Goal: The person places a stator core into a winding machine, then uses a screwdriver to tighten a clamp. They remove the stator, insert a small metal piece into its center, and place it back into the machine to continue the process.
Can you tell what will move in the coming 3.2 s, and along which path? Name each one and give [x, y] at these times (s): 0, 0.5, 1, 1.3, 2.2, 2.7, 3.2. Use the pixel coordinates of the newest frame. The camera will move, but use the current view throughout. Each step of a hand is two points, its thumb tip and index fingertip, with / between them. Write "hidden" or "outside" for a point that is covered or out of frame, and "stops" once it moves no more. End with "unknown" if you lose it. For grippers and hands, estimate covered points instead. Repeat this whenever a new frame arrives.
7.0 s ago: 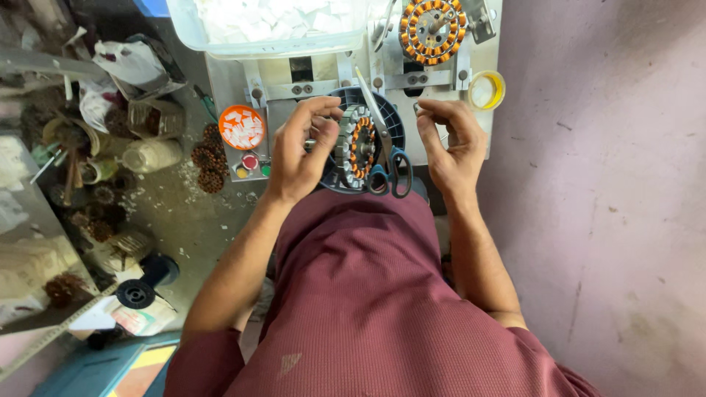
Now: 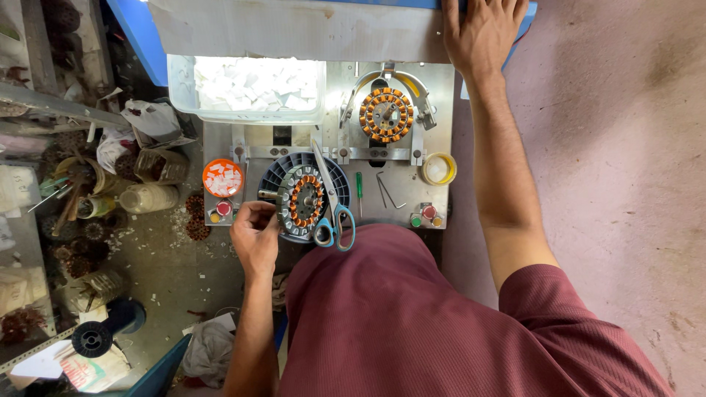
large stator with grey outer ring, copper coils and shaft: [302, 201] [302, 200] [307, 202] [317, 206] [333, 256] [315, 285] [331, 283]
left hand: [282, 210]/[274, 207] [278, 208]/[271, 203] [271, 202]/[267, 200] [276, 200]/[259, 204] [235, 297]/[227, 276] [317, 308]/[309, 281] [332, 311]/[323, 285]

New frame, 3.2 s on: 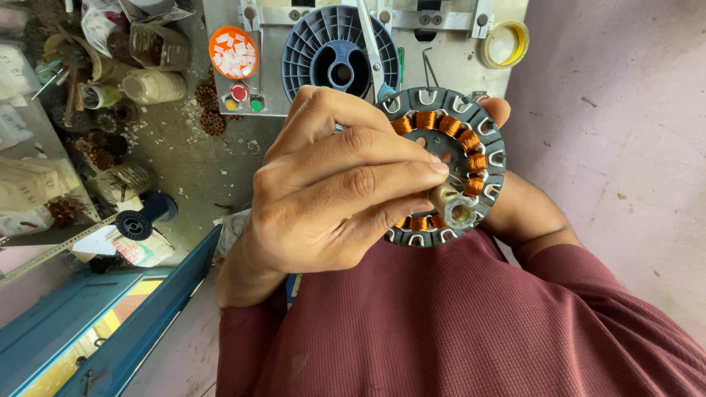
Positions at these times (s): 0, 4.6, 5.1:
large stator with grey outer ring, copper coils and shaft: [432, 165] [323, 82] [321, 67]
left hand: [442, 204]/[440, 165] [320, 61]/[322, 59] [327, 66]/[310, 43]

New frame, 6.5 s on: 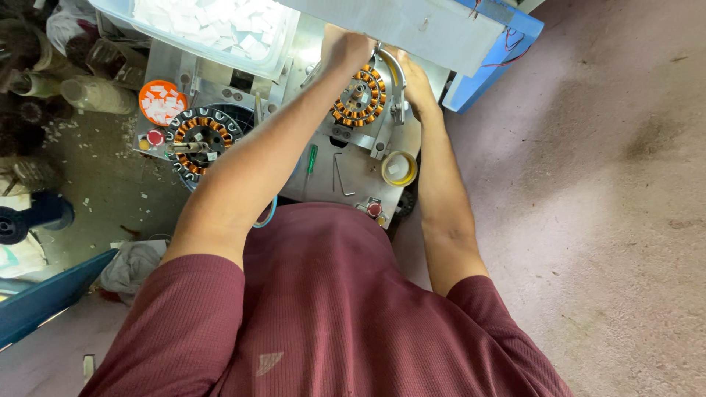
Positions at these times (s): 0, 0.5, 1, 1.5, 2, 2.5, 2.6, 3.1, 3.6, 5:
metal hex key: [340, 181] [340, 181] [340, 181] [340, 181] [340, 181] [340, 181] [340, 181] [338, 169] hidden [365, 134]
left hand: [362, 34]/[363, 22] [350, 112]/[352, 84] [333, 162]/[350, 154] [324, 202]/[333, 195] [321, 190]/[320, 188] [302, 215]/[307, 199] [298, 215]/[301, 192] [329, 173]/[322, 163] [358, 125]/[357, 118] [357, 124]/[353, 114]
right hand: [405, 53]/[390, 51] [362, 30]/[359, 27] [352, 155]/[354, 136] [343, 220]/[337, 206] [336, 197]/[335, 200] [332, 149]/[324, 140] [325, 175]/[324, 168] [335, 183]/[344, 185] [375, 151]/[363, 154] [365, 144]/[366, 148]

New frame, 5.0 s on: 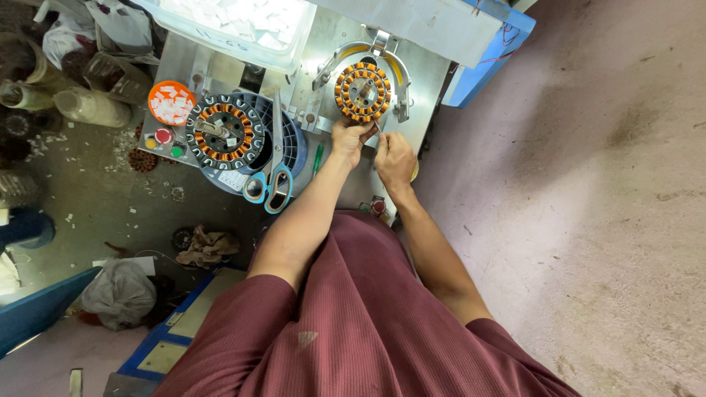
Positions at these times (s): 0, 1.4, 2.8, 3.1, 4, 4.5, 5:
large stator with grey outer ring, copper coils and shaft: [225, 132] [225, 132] [225, 132] [225, 132] [198, 137] [206, 122] [281, 110]
small stator with orange copper coils: [363, 92] [363, 92] [344, 86] [343, 80] [304, 159] [294, 160] [289, 151]
green-handled screwdriver: [317, 163] [323, 158] [344, 152] stops
metal hex key: [378, 129] [349, 161] [341, 157] [341, 157] hidden hidden hidden
left hand: [370, 120]/[366, 112] [319, 179]/[319, 166] [269, 209]/[264, 201] [214, 211]/[211, 200] [165, 140]/[152, 123] [165, 132]/[154, 118] [249, 121]/[236, 102]
right hand: [382, 136]/[383, 140] [359, 175]/[362, 172] [334, 73]/[346, 70] [337, 61]/[344, 67] [290, 158]/[300, 157] [286, 152]/[296, 143] [262, 139]/[270, 121]

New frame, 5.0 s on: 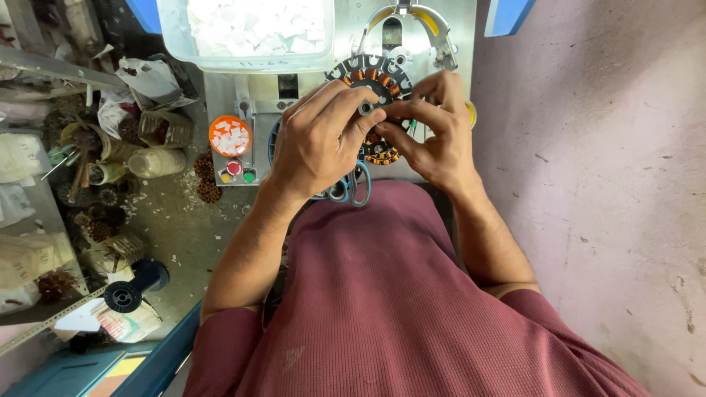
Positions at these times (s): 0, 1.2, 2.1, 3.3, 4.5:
large stator with grey outer ring, copper coils and shaft: [370, 97] [296, 140] [289, 135] [302, 119] [300, 126]
left hand: [382, 112]/[368, 97] [289, 160]/[268, 159] [289, 155]/[290, 143] [305, 146]/[299, 141] [300, 157]/[295, 154]
right hand: [377, 130]/[385, 107] [301, 137]/[305, 136] [301, 155]/[306, 150] [316, 108]/[310, 103] [301, 155]/[296, 148]

